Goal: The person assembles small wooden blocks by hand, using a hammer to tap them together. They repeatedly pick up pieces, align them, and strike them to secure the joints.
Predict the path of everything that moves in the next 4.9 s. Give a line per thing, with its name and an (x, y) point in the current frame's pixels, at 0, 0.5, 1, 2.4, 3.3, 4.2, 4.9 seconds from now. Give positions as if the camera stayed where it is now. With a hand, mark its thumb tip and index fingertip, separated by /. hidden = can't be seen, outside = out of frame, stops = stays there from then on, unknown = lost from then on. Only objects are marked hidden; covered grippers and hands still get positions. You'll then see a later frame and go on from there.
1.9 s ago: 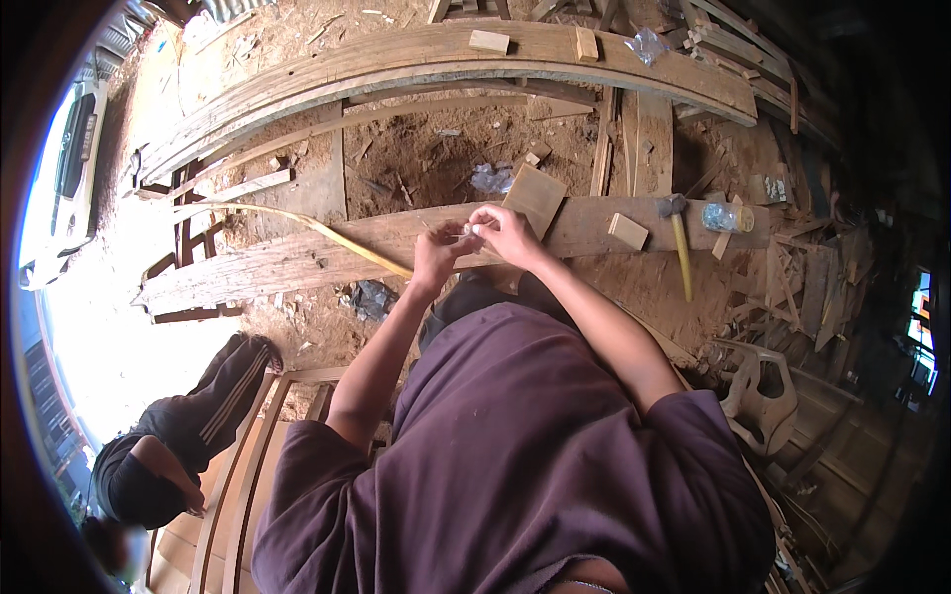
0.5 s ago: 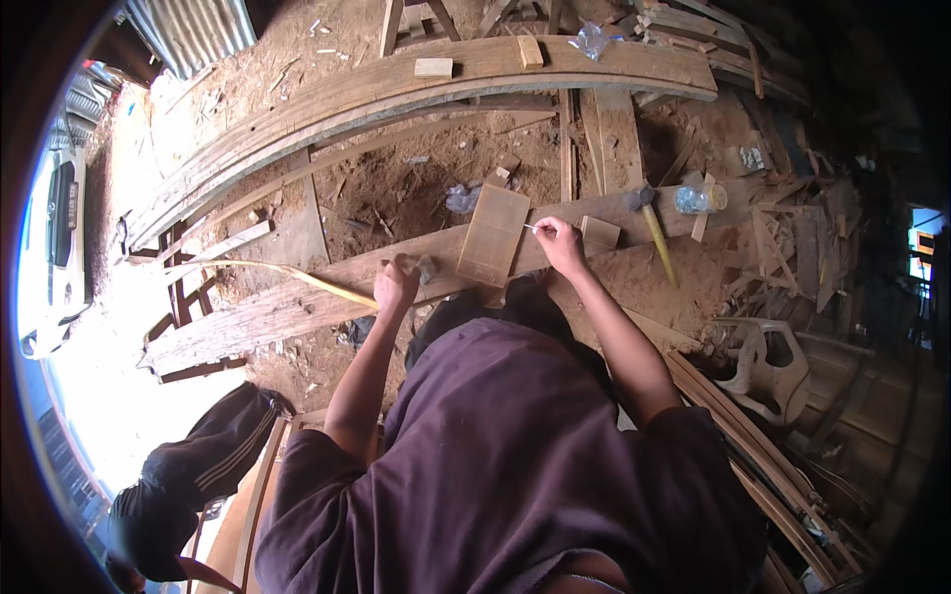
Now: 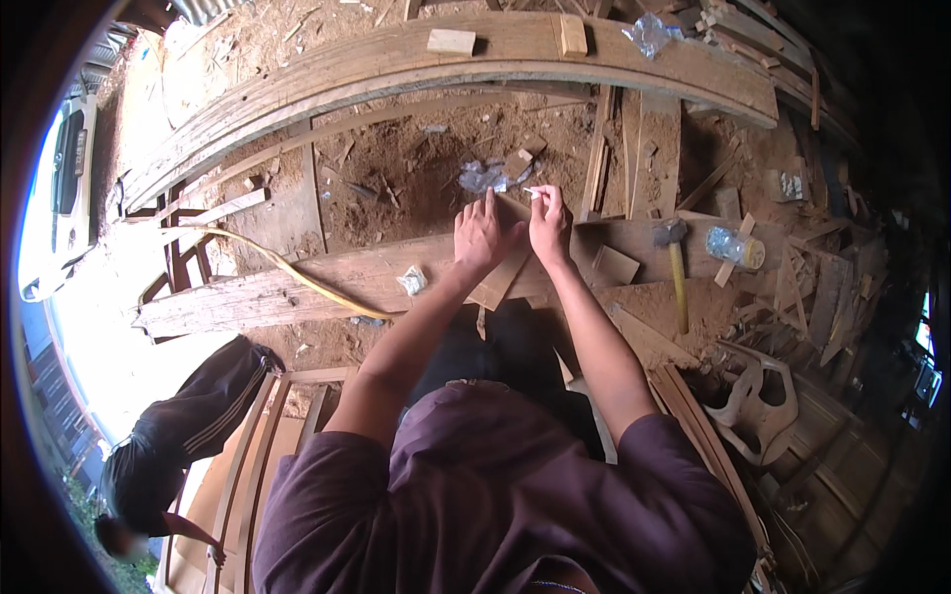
flat rectangular wooden board: (498, 255) (515, 253) (505, 259) (521, 271) (513, 275) (503, 277) (503, 277)
hammer with yellow handle: (676, 264) (676, 264) (676, 264) (674, 262) (580, 282) stops
small metal nail: (529, 190) (509, 218) (515, 228) hidden hidden hidden hidden
left hand: (520, 226)/(487, 187) (509, 233)/(489, 205) (503, 242)/(500, 224) (519, 241)/(525, 233) (525, 243)/(531, 233) (531, 245)/(535, 236) (532, 246)/(535, 239)
right hand: (535, 193)/(537, 190) (515, 222)/(519, 217) (519, 229)/(525, 226) (665, 276)/(688, 270) (573, 314)/(585, 314) (573, 297)/(581, 298) (575, 305)/(585, 289)

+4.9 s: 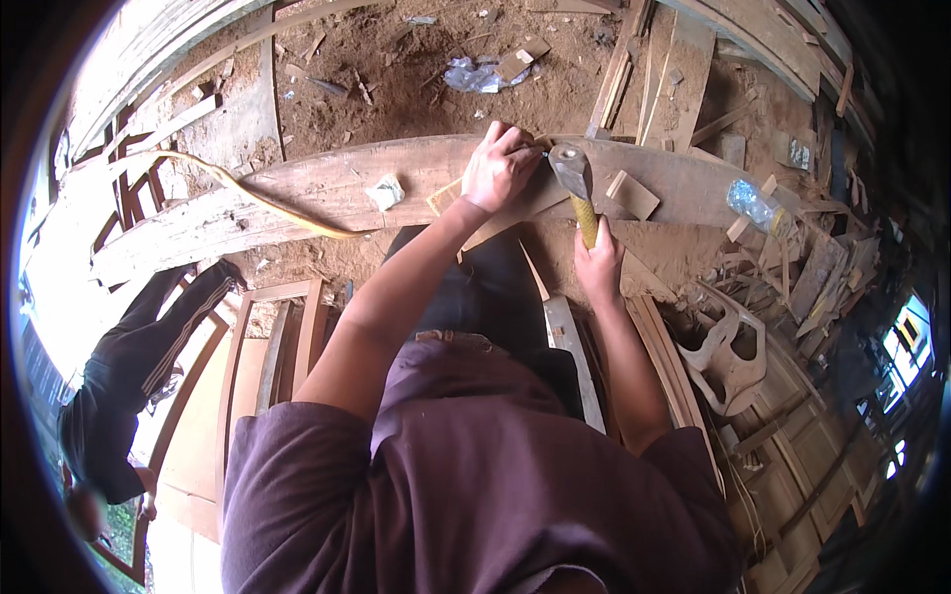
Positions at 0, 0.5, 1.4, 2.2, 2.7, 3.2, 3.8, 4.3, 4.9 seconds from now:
flat rectangular wooden board: (502, 195) (503, 193) (502, 194) (500, 193) (499, 193) (505, 190) (506, 185) (513, 209) (534, 244)
hammer with yellow handle: (581, 200) (585, 200) (578, 198) (574, 209) (571, 200) (603, 219) (678, 212) (669, 201) (680, 204)
left hand: (536, 159)/(541, 152) (532, 158)/(544, 149) (534, 160)/(542, 150) (522, 208)/(489, 138) (523, 209)/(492, 138) (522, 208)/(490, 136) (523, 221)/(518, 153) (503, 206)/(528, 167) (489, 247)/(573, 202)
right hand: (577, 232)/(590, 216) (579, 234)/(597, 214) (575, 235)/(592, 214) (569, 242)/(590, 223) (571, 231)/(588, 214) (584, 240)/(594, 222) (661, 231)/(682, 231) (651, 227)/(670, 217) (667, 217)/(687, 203)

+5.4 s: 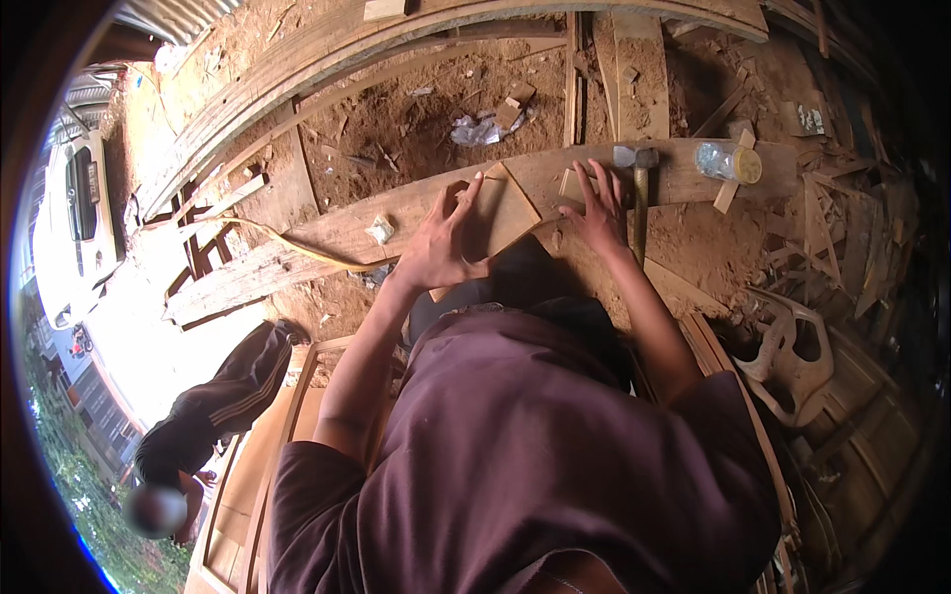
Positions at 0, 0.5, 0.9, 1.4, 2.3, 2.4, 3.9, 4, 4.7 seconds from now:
flat rectangular wooden board: (487, 217) (462, 220) (448, 216) (454, 210) (453, 217) (453, 218) (456, 218) (455, 218) (453, 209)
hammer with yellow handle: (640, 193) (640, 193) (640, 193) (640, 193) (572, 230) (573, 230) (600, 195) stops
left hand: (497, 266)/(481, 171) (466, 260)/(476, 178) (474, 249)/(486, 179) (478, 247)/(471, 171) (476, 263)/(472, 180) (475, 263)/(471, 180) (457, 250)/(475, 183) (459, 251)/(476, 184) (460, 243)/(477, 174)
right hand: (565, 202)/(577, 167) (503, 199)/(492, 165) (500, 196)/(485, 162) (617, 225)/(648, 204) (590, 268)/(605, 262) (590, 267)/(603, 260) (509, 195)/(486, 169) (510, 195)/(487, 169) (506, 190)/(491, 160)

